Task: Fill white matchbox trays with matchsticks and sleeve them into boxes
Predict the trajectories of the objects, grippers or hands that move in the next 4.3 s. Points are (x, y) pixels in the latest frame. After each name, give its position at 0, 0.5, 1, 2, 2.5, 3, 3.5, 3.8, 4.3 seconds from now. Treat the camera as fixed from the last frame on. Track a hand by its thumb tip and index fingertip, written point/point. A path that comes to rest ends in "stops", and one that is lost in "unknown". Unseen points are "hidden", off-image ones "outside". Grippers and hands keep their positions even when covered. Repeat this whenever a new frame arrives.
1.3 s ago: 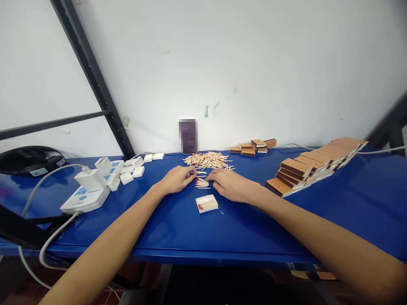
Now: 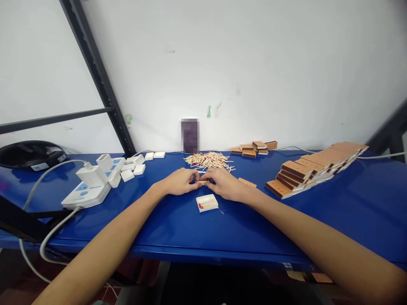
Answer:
small bunch of red-tipped matchsticks: (203, 181) (204, 183) (205, 182) (209, 198) stops
left hand: (203, 185)/(197, 183) (202, 184)/(197, 184) (202, 185)/(199, 184) (209, 204)/(197, 203) (209, 202)/(204, 200) (203, 208)/(203, 198) (201, 206)/(201, 197) (201, 204)/(202, 197) (204, 194)/(198, 188)
right hand: (205, 183)/(198, 184) (205, 183)/(199, 185) (206, 184)/(201, 183) (208, 202)/(208, 202) (207, 200)/(207, 203) (205, 200)/(205, 200) (209, 198)/(206, 198) (210, 194)/(206, 197) (214, 177)/(207, 173)

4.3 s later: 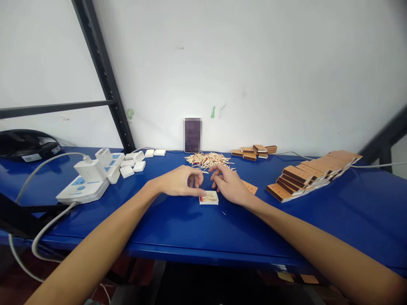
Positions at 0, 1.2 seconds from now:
left hand: (207, 194)/(201, 188) (195, 176)/(200, 174)

